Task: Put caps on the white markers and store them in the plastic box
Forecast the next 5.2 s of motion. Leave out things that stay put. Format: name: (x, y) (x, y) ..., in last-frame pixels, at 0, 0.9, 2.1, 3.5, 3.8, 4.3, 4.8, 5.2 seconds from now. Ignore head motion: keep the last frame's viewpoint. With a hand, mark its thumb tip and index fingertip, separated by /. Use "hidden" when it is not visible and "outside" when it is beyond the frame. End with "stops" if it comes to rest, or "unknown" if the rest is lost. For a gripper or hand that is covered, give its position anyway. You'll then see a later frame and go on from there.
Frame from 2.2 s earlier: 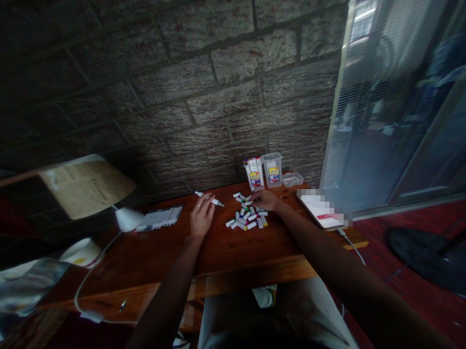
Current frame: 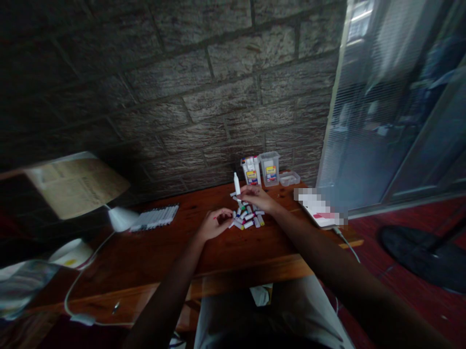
white marker: (237, 184) (238, 182) (246, 187) (246, 190) (244, 193) (241, 198) stops
white marker cap with green end: hidden hidden (226, 213) (217, 204) (217, 206) stops
left hand: (234, 221)/(235, 215) (228, 210)/(228, 205) (226, 211)/(227, 209) (216, 204)/(215, 199) (216, 203)/(215, 202) (220, 204)/(219, 206) stops
right hand: (238, 198)/(240, 195) (238, 196)/(239, 193) (237, 196)/(239, 197) (237, 197)/(235, 194) (236, 198)/(233, 195) (232, 205)/(229, 202) stops

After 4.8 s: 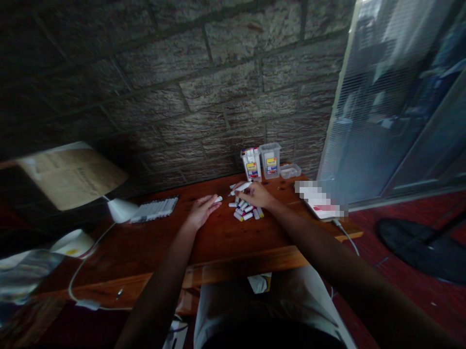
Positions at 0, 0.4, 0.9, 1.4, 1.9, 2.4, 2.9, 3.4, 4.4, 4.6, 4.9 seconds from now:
white marker: (242, 188) (241, 188) (239, 193) (247, 182) (246, 183) (239, 191) (248, 181) (249, 180) stops
white marker cap with green end: (218, 199) (219, 199) (219, 199) (217, 199) (218, 198) (219, 199) (218, 198) (219, 199) (231, 209) stops
left hand: (218, 197)/(217, 197) (218, 197)/(218, 197) (218, 198)/(218, 197) (218, 196)/(216, 196) (217, 197)/(216, 196) (218, 198)/(217, 197) (217, 197)/(216, 196) (218, 198)/(218, 196) (230, 211)/(227, 206) (228, 206)/(225, 204) (223, 201)/(221, 201)
right hand: (235, 194)/(232, 192) (233, 195)/(229, 192) (232, 199)/(226, 195) (240, 187)/(237, 187) (236, 190)/(234, 189) (231, 198)/(227, 194) (241, 185)/(238, 183) (241, 185)/(240, 187) (241, 185)/(243, 191) stops

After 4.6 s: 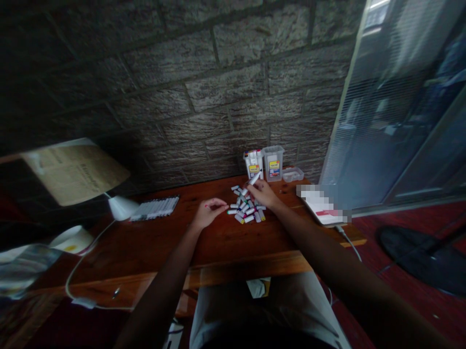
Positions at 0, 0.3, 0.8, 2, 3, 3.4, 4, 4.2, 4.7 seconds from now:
white marker: (254, 179) (252, 180) (256, 176) (263, 174) (246, 187) (244, 189) stops
white marker cap with teal end: hidden hidden hidden (219, 197) (221, 200) (224, 201) (227, 199) stops
left hand: (229, 208)/(227, 205) (225, 202)/(223, 202) (224, 202)/(223, 204) (223, 199)/(222, 194) (228, 204)/(225, 199) (229, 205)/(228, 199) stops
right hand: (245, 187)/(245, 190) (245, 186)/(246, 191) (249, 180)/(253, 188) (256, 175)/(254, 183) (238, 191)/(236, 193) (237, 195)/(233, 195) (238, 192)/(237, 198) (237, 192)/(238, 198) (236, 199)/(233, 195)

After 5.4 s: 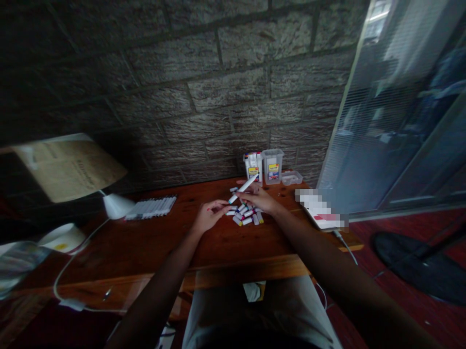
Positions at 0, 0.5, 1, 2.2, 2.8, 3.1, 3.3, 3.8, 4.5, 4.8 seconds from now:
white marker: (246, 185) (251, 182) (244, 181) (246, 180) (249, 177) (245, 181) (246, 181) (224, 195) (218, 195) (222, 199)
white marker cap with teal end: (232, 200) (246, 193) hidden hidden hidden hidden hidden hidden hidden hidden
left hand: (230, 208)/(230, 206) (225, 203)/(225, 209) (224, 203)/(225, 208) (224, 203)/(225, 209) (224, 203)/(225, 208) (224, 203)/(225, 208) (224, 203)/(225, 208) (221, 200)/(224, 201) (218, 198)/(218, 198) (223, 202)/(223, 201)
right hand: (236, 195)/(235, 185) (246, 183)/(245, 183) (245, 180)/(240, 185) (246, 177)/(246, 189) (251, 175)/(245, 182) (245, 179)/(245, 190) (246, 179)/(246, 191) (232, 202)/(230, 196) (241, 210)/(240, 208) (241, 213)/(239, 210)

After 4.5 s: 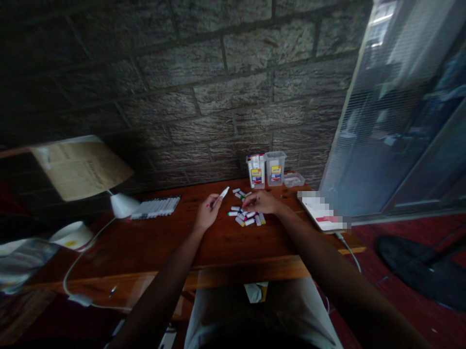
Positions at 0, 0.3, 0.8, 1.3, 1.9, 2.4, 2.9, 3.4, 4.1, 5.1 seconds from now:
white marker: (221, 196) (225, 199) (225, 200) (226, 200) (225, 201) (227, 201) (227, 202) (228, 202) (229, 203) (235, 193)
white marker cap with teal end: hidden hidden hidden (242, 204) (246, 190) (243, 193) (242, 194) (241, 196) (241, 198) (251, 187)
left hand: (221, 198)/(221, 199) (226, 202)/(226, 201) (227, 203)/(226, 199) (228, 204)/(228, 200) (228, 204)/(227, 200) (228, 204)/(229, 200) (230, 206)/(229, 200) (229, 207)/(229, 202) (229, 207)/(228, 201) (224, 201)/(223, 197)
right hand: (244, 210)/(243, 209) (244, 213)/(242, 210) (244, 214)/(242, 211) (243, 208)/(241, 205) (246, 194)/(245, 188) (245, 190)/(244, 190) (244, 192)/(243, 191) (241, 197)/(239, 195) (241, 204)/(238, 197) (242, 192)/(244, 186)

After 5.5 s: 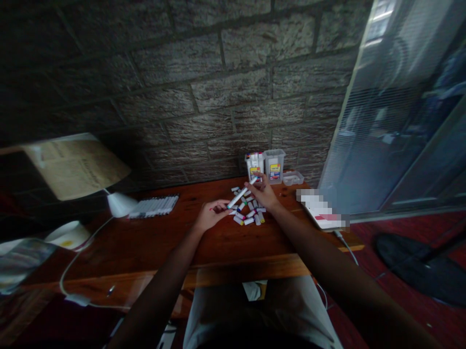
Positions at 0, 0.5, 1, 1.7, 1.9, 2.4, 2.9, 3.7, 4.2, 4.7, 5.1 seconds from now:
white marker: (242, 193) (243, 192) (244, 194) (245, 193) (248, 192) (258, 197) (270, 185) (273, 187) (271, 186) (265, 177) (239, 189)
white marker cap with teal end: (232, 203) (236, 205) (239, 206) (242, 207) (244, 206) (260, 208) (268, 198) (270, 198) (270, 198) (253, 187) (226, 196)
white marker cap with teal end: (253, 181) (248, 180) (250, 180) (249, 178) (251, 178) (257, 186) (273, 173) (276, 176) (272, 176) (278, 169) (254, 181)
left hand: (232, 211)/(231, 204) (234, 216)/(232, 208) (233, 213)/(231, 208) (225, 202)/(224, 213) (224, 201)/(224, 213) (224, 200)/(224, 213) (224, 201)/(223, 212) (224, 201)/(224, 213) (224, 201)/(225, 211) (225, 202)/(224, 211) (224, 201)/(225, 207)
right hand: (246, 184)/(253, 175) (242, 191)/(246, 174) (242, 190)/(247, 174) (244, 191)/(245, 176) (247, 189)/(249, 175) (255, 181)/(254, 177) (279, 161)/(273, 180) (277, 164)/(277, 182) (272, 166)/(273, 180) (276, 162)/(267, 175) (246, 182)/(247, 188)

